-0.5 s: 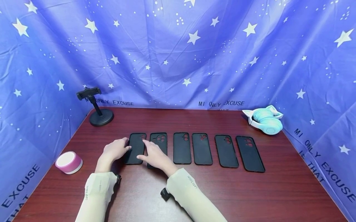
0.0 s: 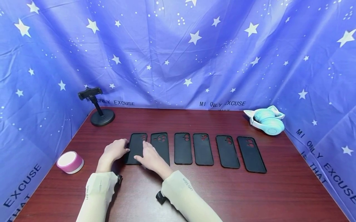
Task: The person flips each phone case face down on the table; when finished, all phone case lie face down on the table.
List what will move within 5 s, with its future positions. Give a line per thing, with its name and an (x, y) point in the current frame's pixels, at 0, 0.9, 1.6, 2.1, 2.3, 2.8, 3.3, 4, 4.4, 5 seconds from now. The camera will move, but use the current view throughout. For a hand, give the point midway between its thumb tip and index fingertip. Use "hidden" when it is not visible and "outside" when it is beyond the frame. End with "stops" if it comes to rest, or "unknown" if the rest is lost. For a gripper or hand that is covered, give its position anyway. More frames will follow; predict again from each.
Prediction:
left hand: (130, 148) (128, 147) (128, 144) (130, 142) (131, 141) (133, 141) (137, 141) (136, 144) (133, 145) (131, 145)

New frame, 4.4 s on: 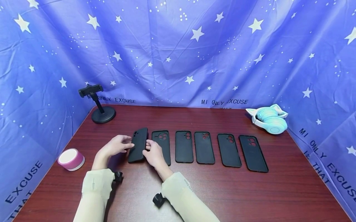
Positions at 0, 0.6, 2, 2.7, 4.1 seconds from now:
left hand: (134, 143) (132, 143) (151, 139) stops
right hand: (147, 146) (144, 147) (170, 137) (170, 140) (168, 140)

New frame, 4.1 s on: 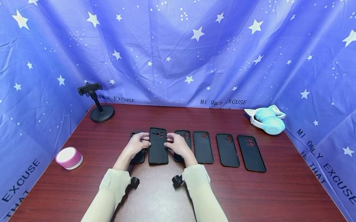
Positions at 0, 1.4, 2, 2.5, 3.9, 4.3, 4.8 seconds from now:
left hand: (152, 139) (153, 135) (156, 134) (158, 136) (156, 139) (154, 139) (160, 134)
right hand: (168, 139) (163, 139) (160, 136) (161, 136) (171, 139) (169, 141) (179, 135)

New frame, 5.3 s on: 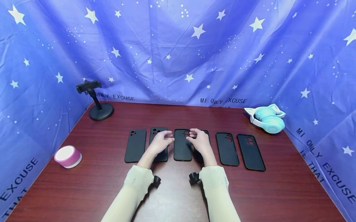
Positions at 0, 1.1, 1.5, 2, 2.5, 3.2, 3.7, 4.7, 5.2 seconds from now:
left hand: (175, 135) (178, 136) (177, 136) (177, 135) (179, 134) (180, 134) (182, 138) (180, 138) (179, 137)
right hand: (191, 134) (191, 134) (189, 135) (186, 136) (185, 135) (183, 134) (187, 132) (192, 137) (190, 139)

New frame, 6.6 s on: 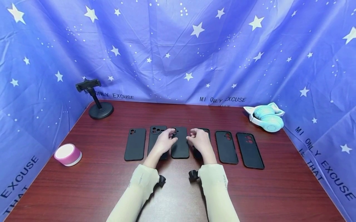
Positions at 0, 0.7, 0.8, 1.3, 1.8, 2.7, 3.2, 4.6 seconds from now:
left hand: (178, 134) (192, 130) (193, 130) (197, 132) (200, 137) (199, 138) (200, 137) (204, 136)
right hand: (191, 134) (209, 131) (210, 131) (213, 133) (212, 134) (213, 134) (212, 134) (208, 131)

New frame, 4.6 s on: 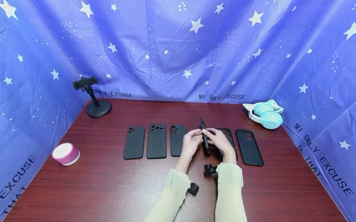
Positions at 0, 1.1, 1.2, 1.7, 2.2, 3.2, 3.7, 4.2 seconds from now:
left hand: (204, 134) (204, 137) (204, 137) (202, 135) (199, 133) (200, 134) (209, 136) (218, 139)
right hand: (207, 129) (215, 129) (216, 130) (215, 134) (210, 134) (208, 135) (220, 130) (234, 132)

